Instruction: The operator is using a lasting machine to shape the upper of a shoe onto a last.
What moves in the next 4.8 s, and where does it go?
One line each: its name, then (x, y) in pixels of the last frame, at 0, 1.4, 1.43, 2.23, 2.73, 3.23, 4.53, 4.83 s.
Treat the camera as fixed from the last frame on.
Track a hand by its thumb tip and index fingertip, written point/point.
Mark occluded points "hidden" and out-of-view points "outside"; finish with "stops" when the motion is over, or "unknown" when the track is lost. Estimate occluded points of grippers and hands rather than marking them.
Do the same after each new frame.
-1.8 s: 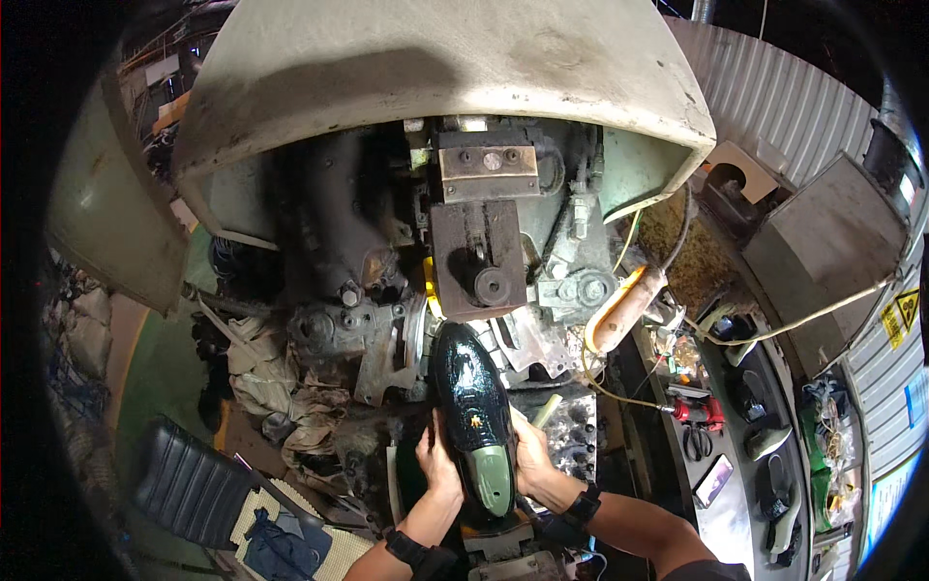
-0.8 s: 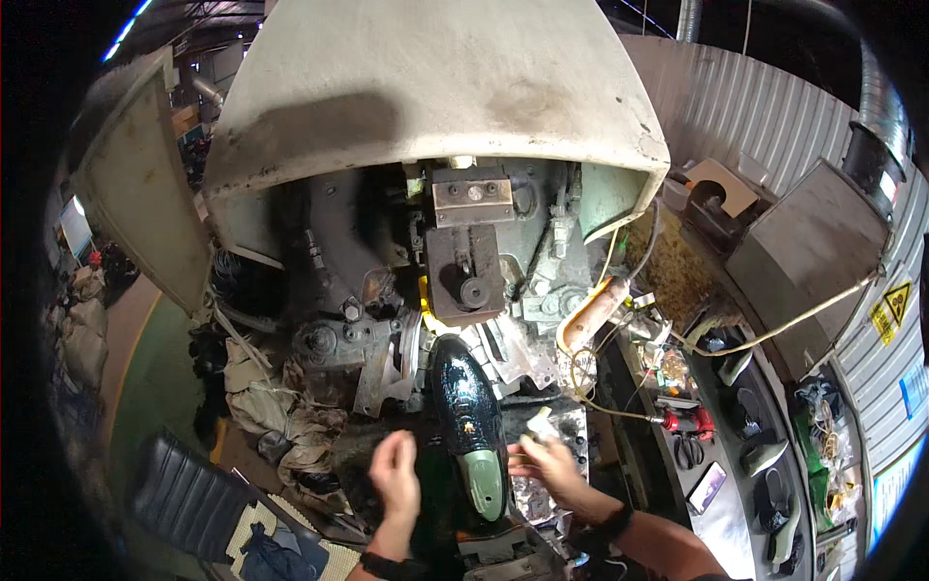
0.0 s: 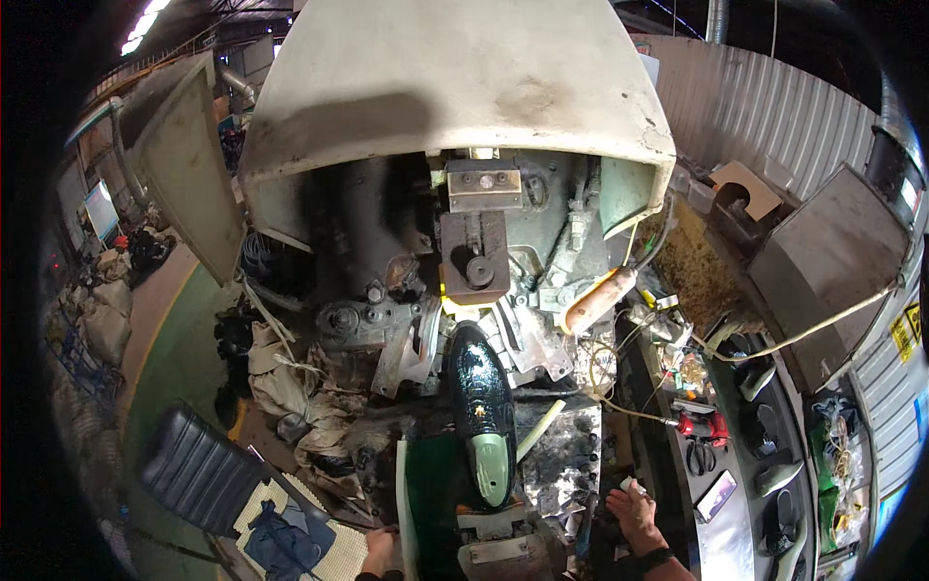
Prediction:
black shoe upper: hidden outside outside (810, 580) outside outside outside outside
green shoe last: (790, 558) (790, 558) (790, 558) (785, 569) outside outside outside outside
left hand: (381, 536)/(383, 536) (650, 522)/(645, 513) (653, 526)/(647, 517) (674, 535)/(678, 524) outside outside/(717, 578) (739, 545)/(731, 546) (732, 571)/(732, 546)
right hand: (631, 480)/(617, 486) outside outside outside outside outside outside outside

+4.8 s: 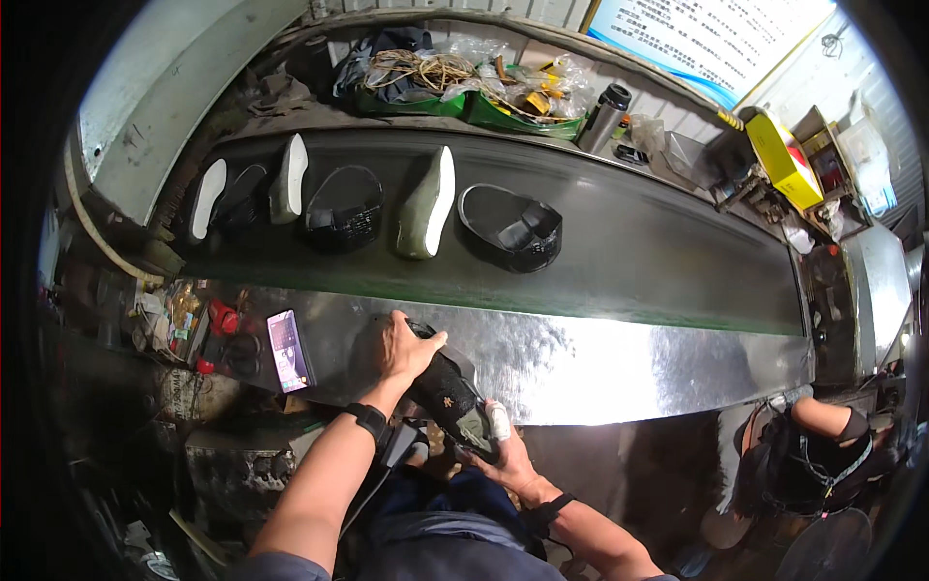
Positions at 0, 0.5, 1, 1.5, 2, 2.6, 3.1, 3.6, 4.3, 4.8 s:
black shoe upper: (441, 383) (400, 408) (253, 569) outside (175, 574) (183, 560) (185, 561) (186, 561) outside hidden
green shoe last: (470, 426) (448, 448) outside outside outside (221, 572) (224, 572) (224, 570) outside outside
left hand: (440, 335)/(404, 317) (371, 344)/(357, 342) (186, 530)/(181, 529) unknown
right hand: (471, 454)/(489, 405) (454, 469)/(463, 402) (267, 540)/(271, 536) outside (174, 562)/(180, 559) (179, 549)/(179, 545) (184, 552)/(188, 551) (188, 534)/(197, 513) (184, 561)/(181, 544) (198, 551)/(203, 542)

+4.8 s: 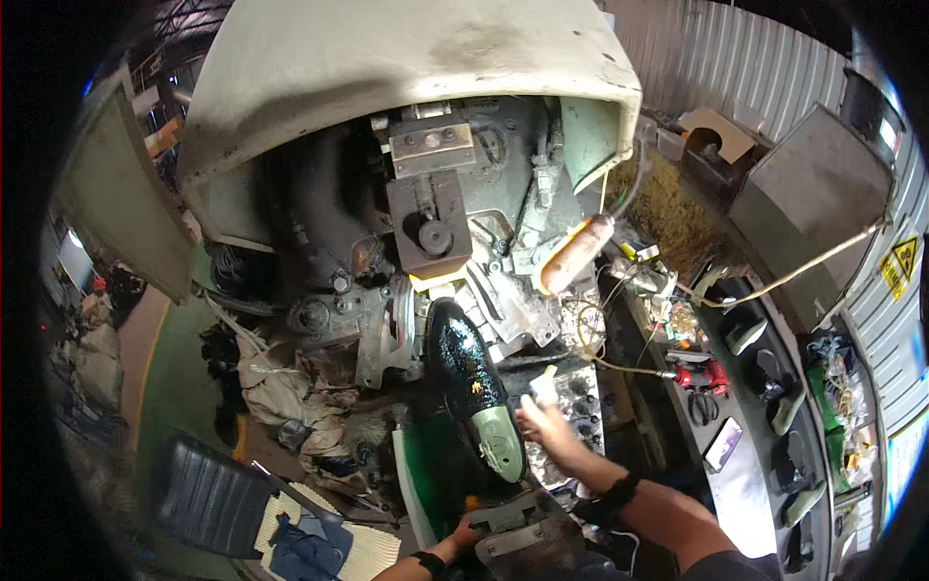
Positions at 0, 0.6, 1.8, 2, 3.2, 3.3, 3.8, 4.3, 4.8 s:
glossy black shoe on green last: hidden (433, 540) outside outside hidden hidden hidden hidden hidden
black shoe upper: (800, 545) (800, 545) (800, 545) (800, 545) (848, 522) (842, 528) (799, 571) (777, 576) (778, 529)
green shoe last: (801, 504) (801, 504) (801, 504) (801, 504) (840, 508) (835, 511) (770, 534) (774, 543) (753, 559)
left hand: (494, 528)/(486, 498) (303, 521)/(345, 460) (721, 542)/(722, 531) (712, 525)/(709, 517) (692, 517)/(687, 511) (717, 533)/(712, 525) (732, 556)/(725, 525) (766, 518)/(756, 528) (762, 496)/(754, 491)
right hand: (523, 404)/(516, 402) (597, 518)/(531, 510) outside unknown

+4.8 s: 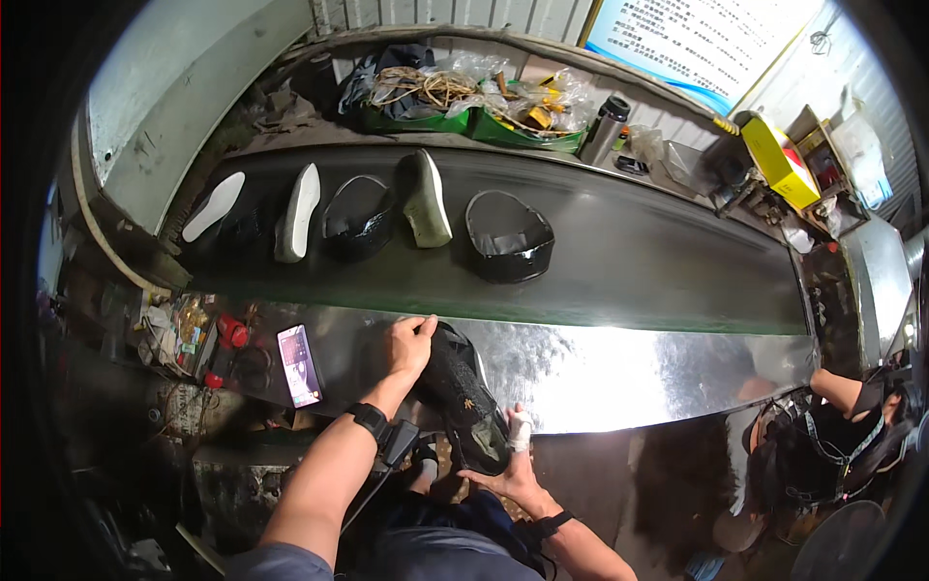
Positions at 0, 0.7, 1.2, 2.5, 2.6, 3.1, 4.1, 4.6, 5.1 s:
black shoe upper: (459, 385) (435, 404) (292, 549) outside outside outside hidden hidden hidden
green shoe last: (485, 436) (475, 452) outside outside stops
left hand: (434, 317)/(425, 319) (420, 351)/(404, 354) (235, 474)/(226, 469) outside outside outside outside outside unknown
right hand: (469, 466)/(514, 411) (478, 476)/(487, 424) (319, 503)/(318, 487) (184, 566)/(188, 563) (185, 567)/(189, 562) (194, 561)/(195, 556) (321, 480)/(330, 479) (217, 486)/(228, 486) outside

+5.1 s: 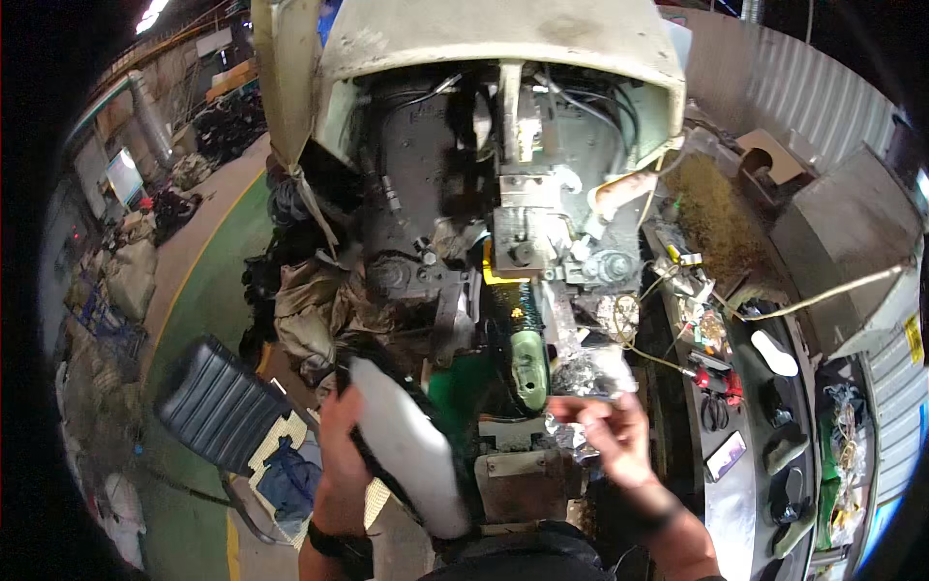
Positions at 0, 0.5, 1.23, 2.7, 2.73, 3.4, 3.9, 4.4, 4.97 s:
black shoe upper: (406, 443) (666, 520) outside hidden hidden hidden hidden hidden hidden
green shoe last: (411, 443) (667, 554) outside hidden hidden hidden hidden hidden hidden
black shoe upper: (776, 568) (776, 568) (776, 568) outside outside outside (722, 545) (710, 556) (721, 540)
green shoe last: (793, 535) (793, 535) (793, 535) (751, 568) (746, 569) (708, 545) (702, 573) outside (680, 571)
left hand: (356, 397)/(389, 383) (622, 531)/(642, 461) (717, 549)/(726, 534) (730, 564)/(723, 564) (739, 565)/(729, 572) (703, 560)/(710, 525) (743, 514)/(739, 511) (732, 538)/(729, 513) (741, 508)/(729, 493)
right hand: (589, 417)/(578, 405) (653, 530)/(670, 478) unknown

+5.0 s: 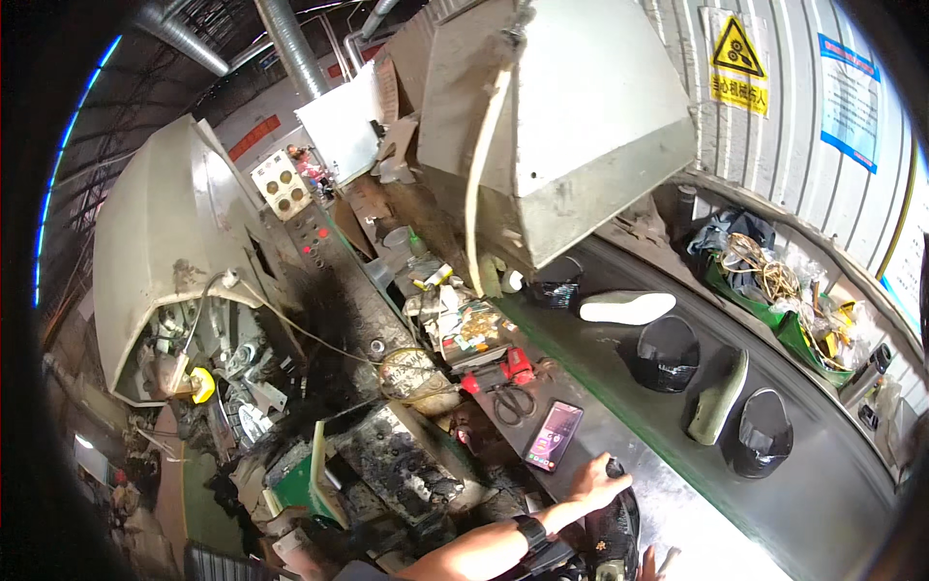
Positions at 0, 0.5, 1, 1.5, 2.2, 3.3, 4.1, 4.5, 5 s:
black shoe upper: (613, 530) (350, 521) (224, 450) (239, 435) (254, 444) (246, 442) stops
green shoe last: outside outside (235, 495) (247, 471) (262, 486) (250, 480) stops
left hand: (629, 476)/(610, 466) (363, 451)/(361, 450) (233, 461)/(248, 452) (257, 455)/(267, 449) (273, 467)/(281, 461) (273, 510)/(272, 510) (338, 528)/(331, 521) (322, 539)/(327, 533) (188, 523)/(196, 516)
right hand: (623, 579)/(656, 551) (426, 522)/(437, 516) (281, 456)/(281, 458) (286, 441)/(285, 443) (294, 447)/(291, 449) (325, 440)/(337, 443) (392, 426)/(400, 429) (337, 428)/(347, 440) (266, 558)/(239, 509)

